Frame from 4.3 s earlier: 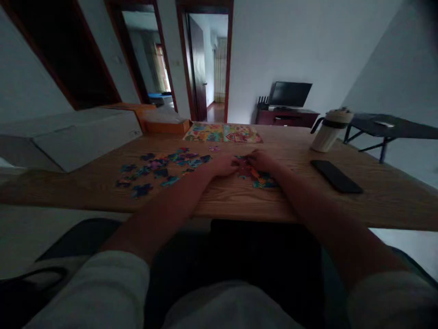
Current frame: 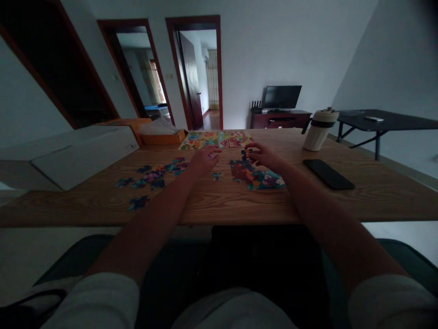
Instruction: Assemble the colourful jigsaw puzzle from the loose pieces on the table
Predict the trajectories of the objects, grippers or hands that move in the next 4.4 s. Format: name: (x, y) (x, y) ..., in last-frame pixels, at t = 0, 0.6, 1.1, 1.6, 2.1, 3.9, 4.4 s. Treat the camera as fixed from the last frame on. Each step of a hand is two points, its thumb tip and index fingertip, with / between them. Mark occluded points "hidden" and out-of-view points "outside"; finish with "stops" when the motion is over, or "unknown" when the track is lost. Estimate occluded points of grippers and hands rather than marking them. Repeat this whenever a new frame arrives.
dark blue puzzle piece: (245, 154) (253, 162) (251, 162) (256, 163) (256, 163) (256, 163) hidden
navy and teal puzzle piece: (139, 203) (139, 203) (139, 203) (139, 203) (139, 203) (153, 201) (252, 152)
left hand: (218, 157)/(223, 152) (221, 161)/(225, 158) (221, 161)/(225, 159) (209, 146)/(212, 143) (125, 195)/(126, 190) (151, 200)/(148, 204) (254, 152)/(248, 153)
right hand: (249, 155)/(245, 149) (254, 160)/(253, 160) (252, 162)/(251, 161) (271, 146)/(269, 143) (268, 152)/(266, 151) (261, 155)/(258, 156) (254, 146)/(246, 148)

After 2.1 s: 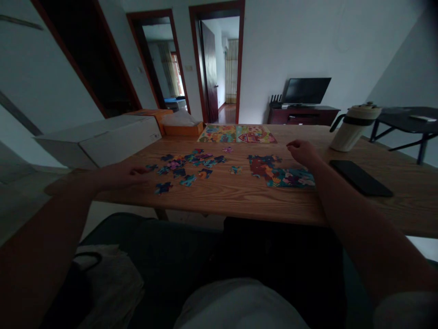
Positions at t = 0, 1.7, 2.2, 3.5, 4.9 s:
navy and teal puzzle piece: (163, 187) (175, 186) (274, 148) (268, 160) (268, 158)
left hand: (151, 179)/(151, 174) (174, 186)/(171, 190) (275, 147)/(269, 148) (266, 166)/(262, 168) (264, 166)/(264, 169)
right hand: (289, 148)/(286, 148) (281, 151)/(278, 152) (276, 141)/(266, 143) (274, 165)/(273, 163) (282, 154)/(278, 155)

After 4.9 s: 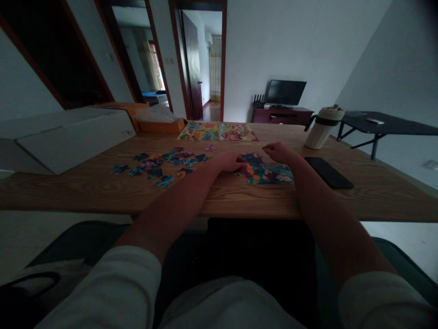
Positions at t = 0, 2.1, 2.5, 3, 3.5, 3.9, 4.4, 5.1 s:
dark multicoloured puzzle piece: (183, 173) (183, 173) (183, 173) (183, 173) (186, 168) (235, 142) (242, 150) (244, 150)
left hand: (245, 165)/(245, 167) (140, 173)/(142, 169) (180, 181)/(182, 176) (176, 176)/(179, 167) (186, 178)/(193, 167) (236, 148)/(239, 136) (240, 150)/(238, 150) (244, 153)/(243, 152)
right hand: (262, 152)/(259, 153) (266, 145)/(265, 143) (275, 139)/(273, 136) (269, 143)/(268, 142) (263, 147)/(261, 146) (258, 152)/(255, 152) stops

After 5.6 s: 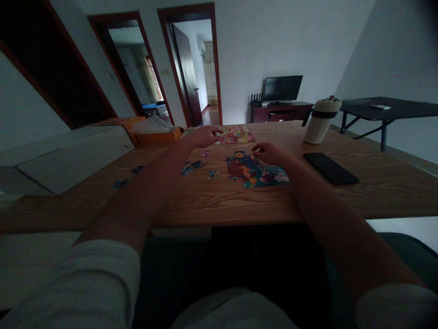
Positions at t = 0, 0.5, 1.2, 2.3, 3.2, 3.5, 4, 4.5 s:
light teal puzzle piece: (212, 174) (212, 174) (212, 174) (213, 173) (225, 165) (246, 162) (286, 168) (287, 171)
left hand: (220, 138)/(223, 134) (155, 165)/(154, 162) (183, 166)/(184, 162) (212, 181)/(217, 174) (229, 173)/(226, 163) (246, 177)/(245, 163) (240, 181)/(244, 173) (238, 181)/(242, 173)
right hand: (254, 155)/(252, 153) (254, 158)/(252, 158) (253, 159)/(252, 158) (271, 135)/(268, 132) (251, 150)/(249, 149) (253, 162)/(248, 161) (289, 169)/(284, 171) (292, 172)/(291, 174)

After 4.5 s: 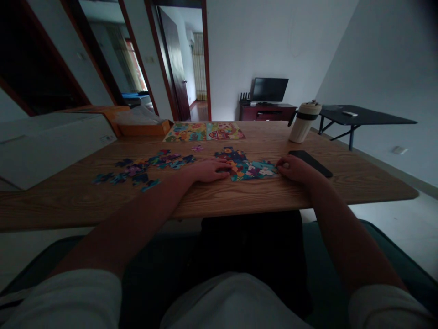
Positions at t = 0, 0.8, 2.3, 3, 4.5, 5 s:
left hand: (229, 175)/(233, 168) (230, 176)/(233, 168) (203, 273)/(196, 255) (199, 267)/(197, 251) unknown
right hand: (278, 168)/(277, 169) (278, 169)/(278, 169) (279, 255)/(287, 232) (276, 250)/(285, 230) stops

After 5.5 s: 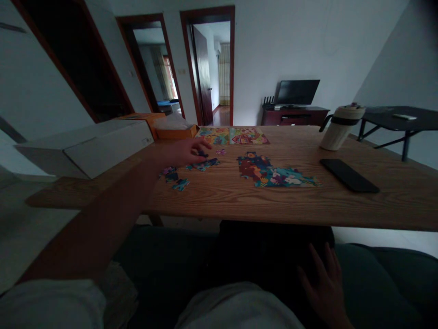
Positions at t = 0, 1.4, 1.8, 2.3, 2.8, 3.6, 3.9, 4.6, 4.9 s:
dark purple puzzle piece: (160, 162) (160, 162) (160, 162) (160, 162) (160, 162) (160, 162) (167, 163) (205, 151) (213, 153)

